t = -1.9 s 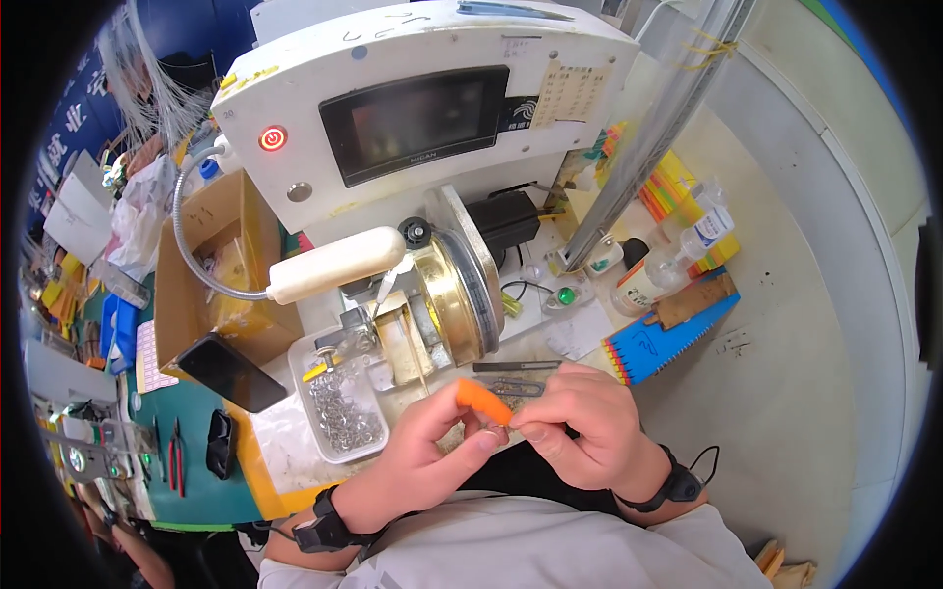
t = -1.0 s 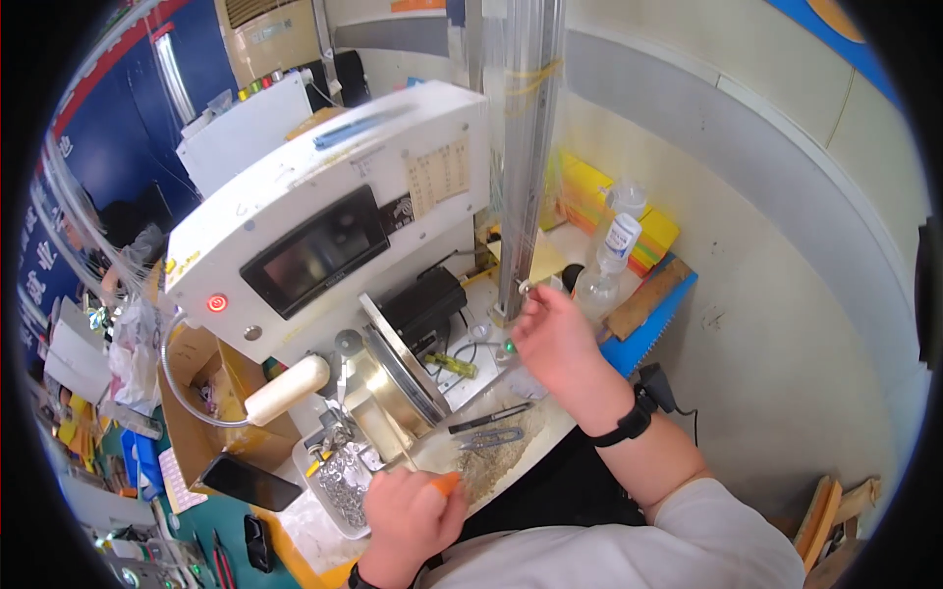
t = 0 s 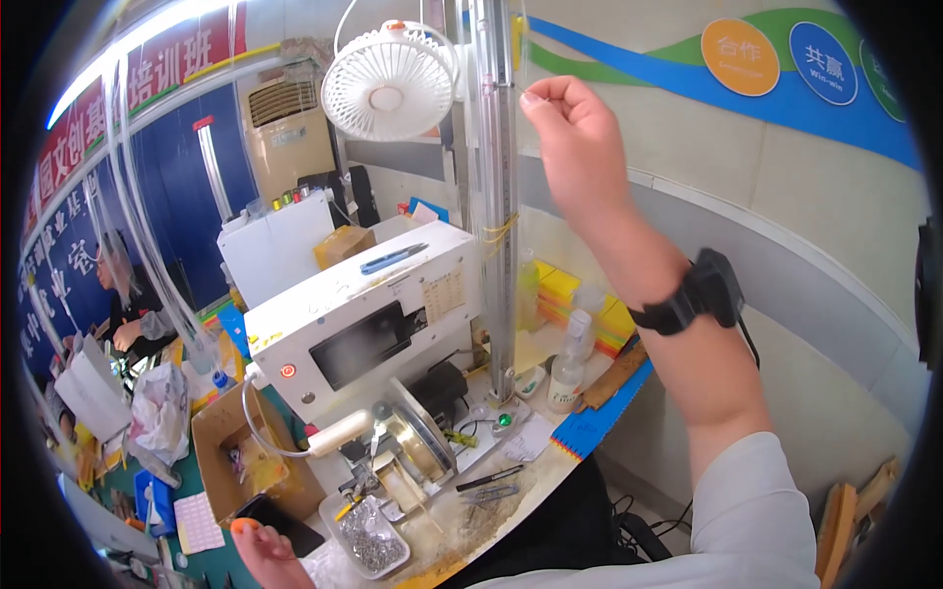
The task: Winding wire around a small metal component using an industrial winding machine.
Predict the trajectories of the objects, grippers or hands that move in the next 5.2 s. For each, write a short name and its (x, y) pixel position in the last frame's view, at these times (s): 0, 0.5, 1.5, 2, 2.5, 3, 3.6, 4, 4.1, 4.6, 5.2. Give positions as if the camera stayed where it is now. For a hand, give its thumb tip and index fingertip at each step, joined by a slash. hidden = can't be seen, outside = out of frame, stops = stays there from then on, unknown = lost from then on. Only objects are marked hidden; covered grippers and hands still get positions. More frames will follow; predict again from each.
small metal hook with thin line: (522, 97) (479, 541) (510, 532) (509, 528) (509, 525) (587, 452) (639, 388) (634, 387) (634, 388) (633, 392) hidden
left hand: (245, 522)/(254, 526) (445, 542)/(441, 541) (505, 543)/(499, 535) (496, 542)/(499, 528) (499, 542)/(500, 533) (552, 497)/(552, 470) (634, 414)/(635, 379) (633, 417)/(632, 378) (633, 419)/(631, 380) (625, 421)/(626, 386) (590, 471)/(604, 434)
right hand: (528, 103)/(528, 109) (493, 535)/(490, 527) (523, 530)/(523, 518) (521, 525)/(521, 532) (520, 531)/(521, 530) (581, 474)/(576, 475) (644, 386)/(641, 391) (640, 385)/(634, 390) (639, 385)/(634, 390) (637, 390)/(632, 393) (642, 433)/(654, 422)

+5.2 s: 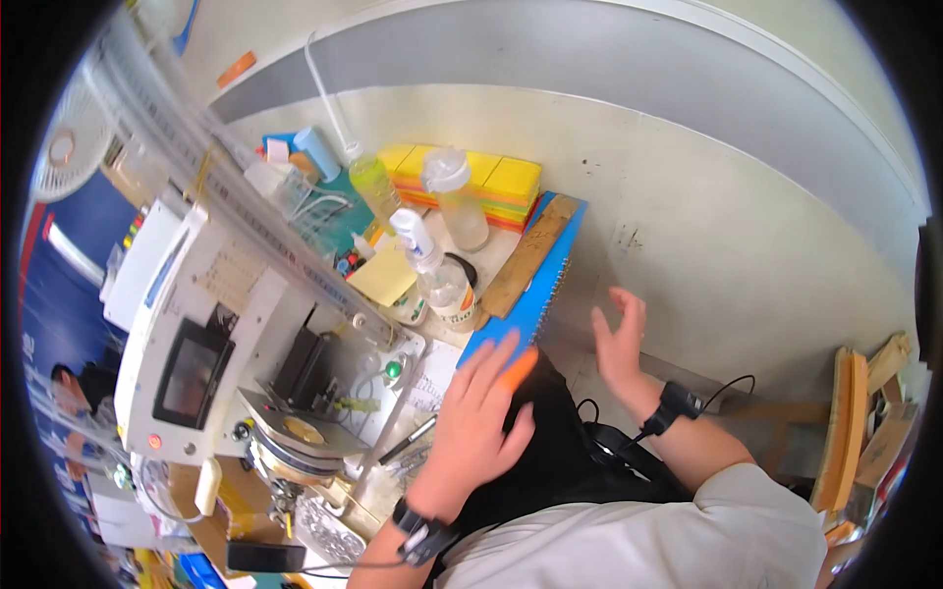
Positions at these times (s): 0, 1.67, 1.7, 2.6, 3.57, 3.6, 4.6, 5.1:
left hand: (524, 410)/(526, 360) (417, 569)/(401, 548) (417, 568)/(400, 547) (416, 561)/(395, 541) (409, 549)/(385, 535) (408, 549)/(385, 535) (393, 541)/(366, 528) (385, 534)/(356, 521)
right hand: (597, 314)/(609, 296) (612, 429)/(606, 424) (614, 426)/(607, 421) (600, 420)/(595, 418) (600, 394)/(599, 391) (601, 393)/(601, 390) (374, 527)/(365, 520) (369, 515)/(364, 500)

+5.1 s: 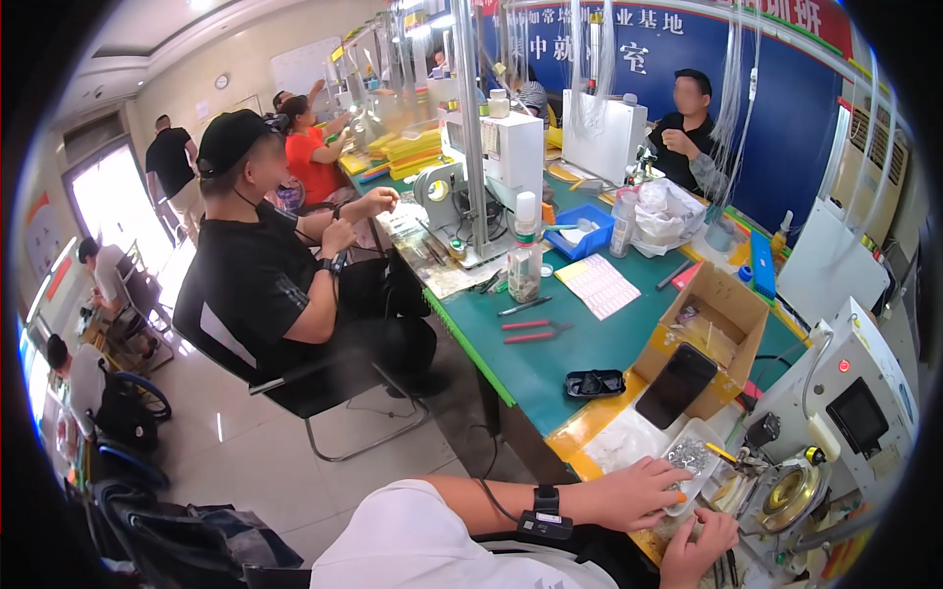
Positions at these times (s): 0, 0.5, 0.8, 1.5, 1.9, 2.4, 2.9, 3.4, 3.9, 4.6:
left hand: (658, 517)/(682, 497) (658, 512)/(680, 494) (657, 513)/(678, 495) (715, 498)/(732, 497) (767, 480)/(790, 462) (759, 501)/(800, 453) (747, 543)/(780, 486) (715, 569)/(742, 546) (725, 553)/(741, 550) (739, 565)/(752, 564)
right hand: (690, 516)/(699, 511) (707, 532)/(712, 521) (701, 527)/(708, 520) (607, 578)/(620, 564) (601, 576)/(635, 557) (586, 574)/(601, 549) (564, 576)/(567, 553) (586, 581)/(584, 568) (591, 583)/(597, 557) (593, 581)/(600, 556)

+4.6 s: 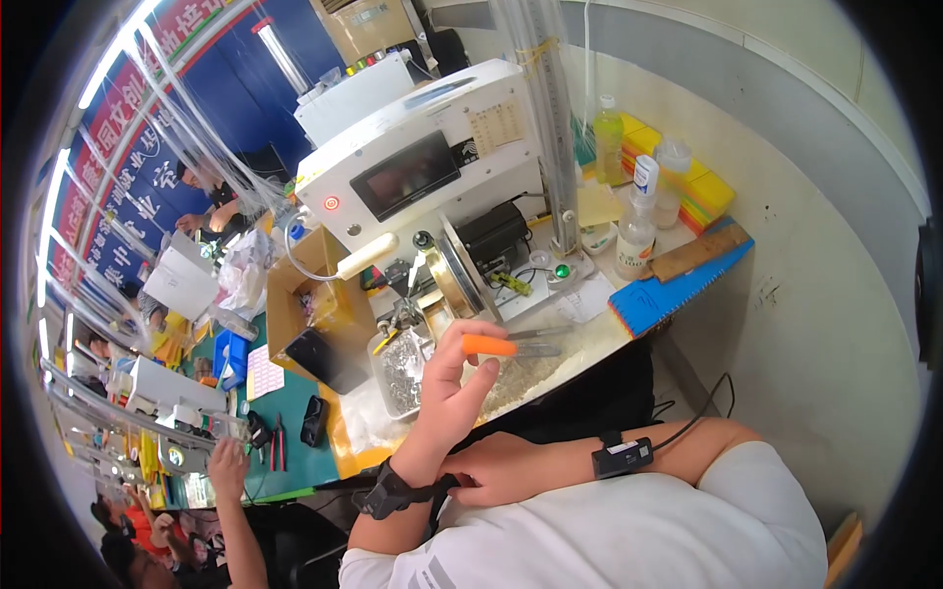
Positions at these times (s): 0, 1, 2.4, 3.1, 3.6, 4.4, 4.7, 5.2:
left hand: (493, 363)/(503, 345) (464, 416)/(474, 403) (441, 438)/(442, 410) (437, 458)/(420, 417) (447, 480)/(421, 433) (433, 504)/(403, 451) (465, 506)/(445, 447) (554, 458)/(550, 420)
right hand: (458, 496)/(439, 481) (460, 470)/(464, 477) (457, 485)/(462, 486) (452, 474)/(459, 486) (455, 487)/(464, 501) (492, 472)/(508, 485) (489, 499)/(512, 492) (480, 294)/(486, 315)

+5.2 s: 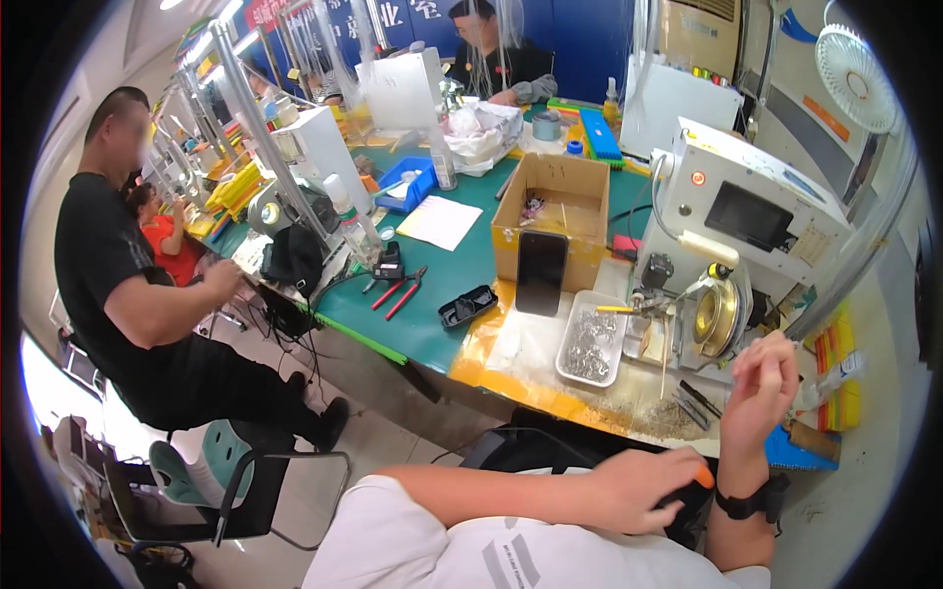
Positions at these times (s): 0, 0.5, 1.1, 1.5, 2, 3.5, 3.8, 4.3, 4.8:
left hand: (670, 506)/(696, 476) (692, 515)/(725, 481) (681, 526)/(708, 502) (661, 525)/(682, 502) (665, 534)/(674, 514) (648, 511)/(668, 482) (619, 511)/(626, 490) (521, 445)/(528, 425) (429, 463)/(426, 462)
right hand: (762, 355)/(750, 372) (799, 334)/(785, 352) (725, 368)/(719, 391) (713, 430)/(700, 443) (675, 488)/(686, 466) (680, 586)/(697, 548) outside/(727, 574) (642, 572)/(637, 565) (618, 490)/(610, 488)

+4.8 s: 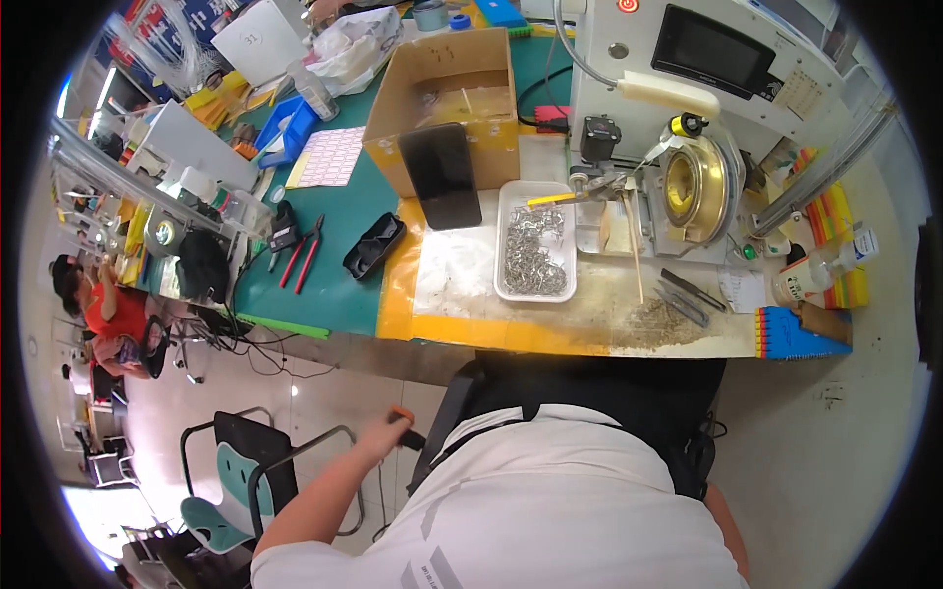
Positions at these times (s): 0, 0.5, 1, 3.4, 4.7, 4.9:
left hand: (410, 420)/(409, 418) (446, 471)/(453, 463) (440, 473)/(447, 464) (413, 465)/(419, 454) (459, 436)/(466, 412) (454, 449)/(458, 419)
right hand: (619, 388)/(610, 386) (626, 403)/(619, 397) (628, 415)/(622, 405) (654, 473)/(657, 452) (631, 441)/(629, 430) (604, 424)/(596, 418)

